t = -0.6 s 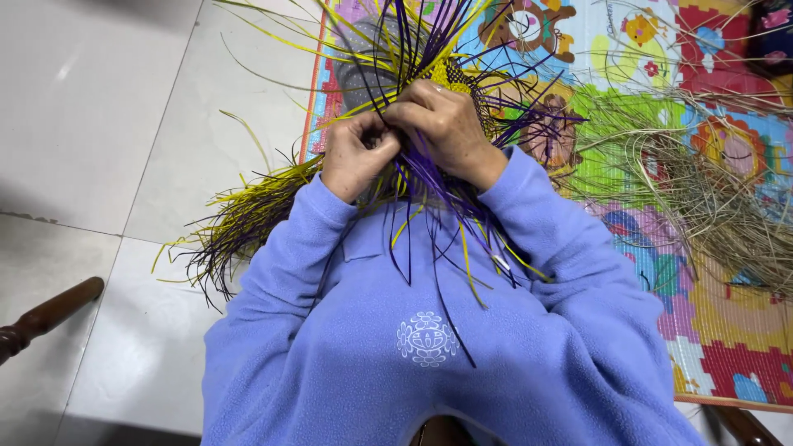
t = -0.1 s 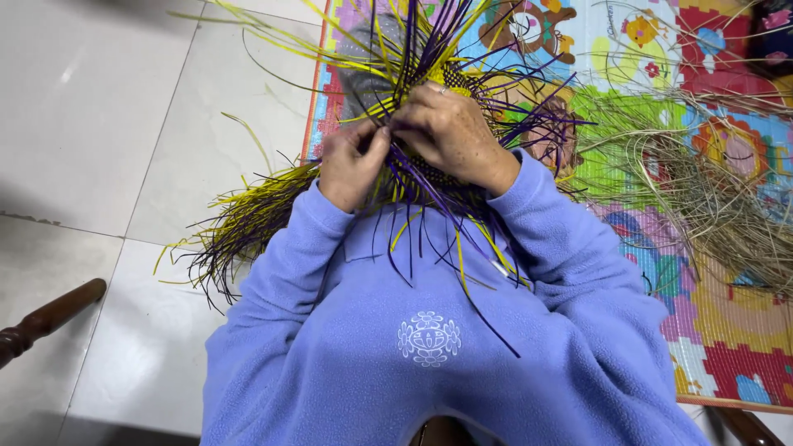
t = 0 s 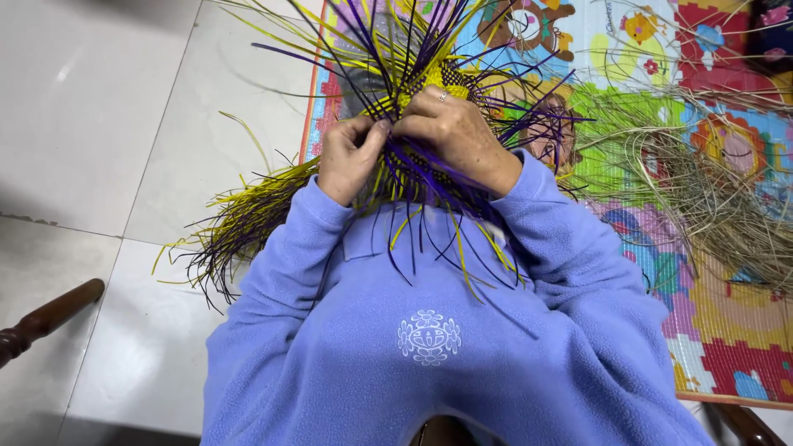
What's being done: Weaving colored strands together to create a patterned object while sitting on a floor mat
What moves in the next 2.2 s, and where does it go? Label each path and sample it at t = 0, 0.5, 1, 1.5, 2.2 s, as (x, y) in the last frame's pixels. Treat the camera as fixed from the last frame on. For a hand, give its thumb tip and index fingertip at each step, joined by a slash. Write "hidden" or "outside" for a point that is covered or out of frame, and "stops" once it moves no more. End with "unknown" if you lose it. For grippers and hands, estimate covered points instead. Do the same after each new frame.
left hand: (383, 130)/(376, 150) (393, 132)/(392, 126) (394, 136)/(394, 133) (386, 132)/(381, 130) (394, 121)/(388, 147)
right hand: (407, 138)/(398, 130) (405, 119)/(398, 106) (406, 119)/(394, 112) (398, 122)/(401, 111) (404, 158)/(413, 156)

